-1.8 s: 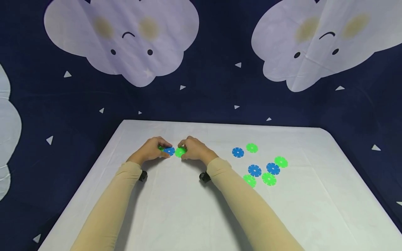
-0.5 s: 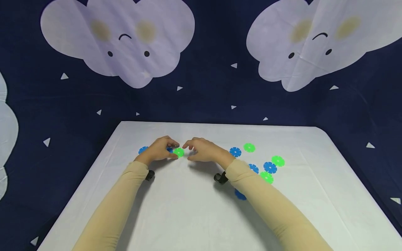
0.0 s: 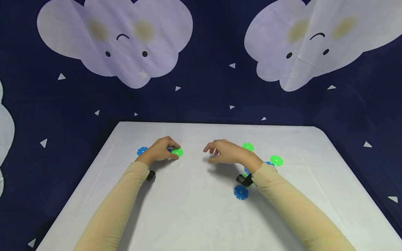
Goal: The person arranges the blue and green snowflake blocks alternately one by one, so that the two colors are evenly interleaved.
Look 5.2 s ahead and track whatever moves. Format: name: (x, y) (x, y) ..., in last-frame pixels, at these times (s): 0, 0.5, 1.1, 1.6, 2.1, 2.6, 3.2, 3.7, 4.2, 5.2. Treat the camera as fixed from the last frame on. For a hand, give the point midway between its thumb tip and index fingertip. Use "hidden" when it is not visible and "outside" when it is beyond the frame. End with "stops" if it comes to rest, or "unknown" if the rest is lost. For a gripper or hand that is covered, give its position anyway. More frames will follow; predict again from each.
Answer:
blue snowflake block: (241, 192) (241, 192) (240, 192) (240, 192) (237, 190) (237, 191) (234, 191) (233, 191) (216, 166) (193, 154)
right hand: (207, 158) (229, 175) (240, 190) (241, 193) (238, 193) (238, 193) (235, 193) (234, 193) (216, 169) (193, 156)

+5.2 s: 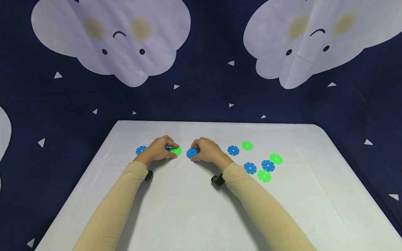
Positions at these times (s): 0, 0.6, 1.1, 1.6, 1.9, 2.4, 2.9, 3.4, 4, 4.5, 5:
left hand: (179, 152) (178, 152) (178, 152) (178, 152) (178, 152) (178, 152) (178, 152) (181, 151) (188, 153) stops
right hand: (192, 155) (187, 153) (187, 153) (187, 153) (188, 153) (187, 153) (187, 153) (194, 148) (223, 139) (244, 142) (248, 146)

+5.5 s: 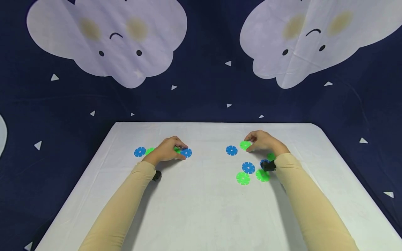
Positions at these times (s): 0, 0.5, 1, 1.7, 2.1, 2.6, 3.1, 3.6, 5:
green snowflake block: (246, 145) (246, 144) (246, 146) (239, 143) (230, 144) (219, 147) (209, 150) (202, 152) (198, 152)
right hand: (246, 146) (247, 146) (246, 147) (239, 144) (230, 145) (219, 148) (209, 152) (202, 153) (198, 153)

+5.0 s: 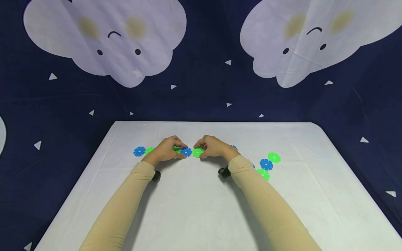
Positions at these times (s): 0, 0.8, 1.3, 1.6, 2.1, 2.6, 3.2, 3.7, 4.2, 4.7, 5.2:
blue snowflake block: (234, 147) (234, 147) (234, 147) (234, 147) (234, 147) (233, 149) (233, 150) (233, 150) (233, 150) (229, 149) (223, 150)
left hand: (187, 153) (187, 153) (187, 153) (188, 152) (195, 152) (200, 154) stops
right hand: (198, 153) (197, 153) (208, 146) (219, 145) (229, 147) (230, 150) (231, 151) (231, 151) (232, 152) (229, 151) (222, 152)

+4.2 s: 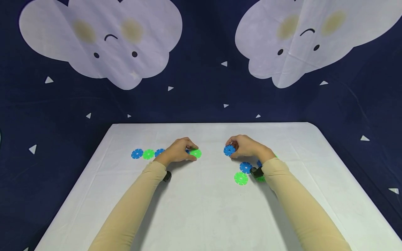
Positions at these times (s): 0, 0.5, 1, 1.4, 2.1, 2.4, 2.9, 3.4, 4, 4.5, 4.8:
blue snowflake block: (229, 151) (226, 149) (220, 150) (214, 151) (209, 152) stops
left hand: (198, 155) (198, 155) (198, 155) (198, 154) (198, 154) (198, 154) (198, 154) (198, 154) (199, 154) (206, 154) (208, 154)
right hand: (229, 153) (226, 152) (220, 152) (214, 153) (208, 154) (207, 154) (207, 154) (207, 154) (210, 153) (220, 158) (228, 164)

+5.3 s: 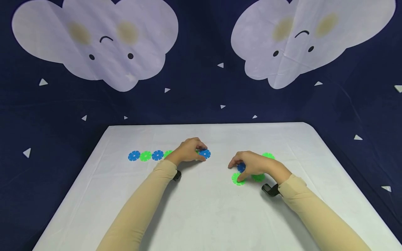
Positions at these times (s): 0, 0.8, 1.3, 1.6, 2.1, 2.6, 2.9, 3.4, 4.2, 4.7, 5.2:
green snowflake block: (238, 179) (235, 175) (233, 175) (233, 174) (232, 174) (232, 174) (232, 173) (231, 172) (227, 155) (222, 153) (218, 152)
right hand: (234, 175) (234, 177) (234, 177) (235, 177) (236, 176) (233, 177) (233, 177) (231, 175) (227, 157) (222, 154) (217, 155)

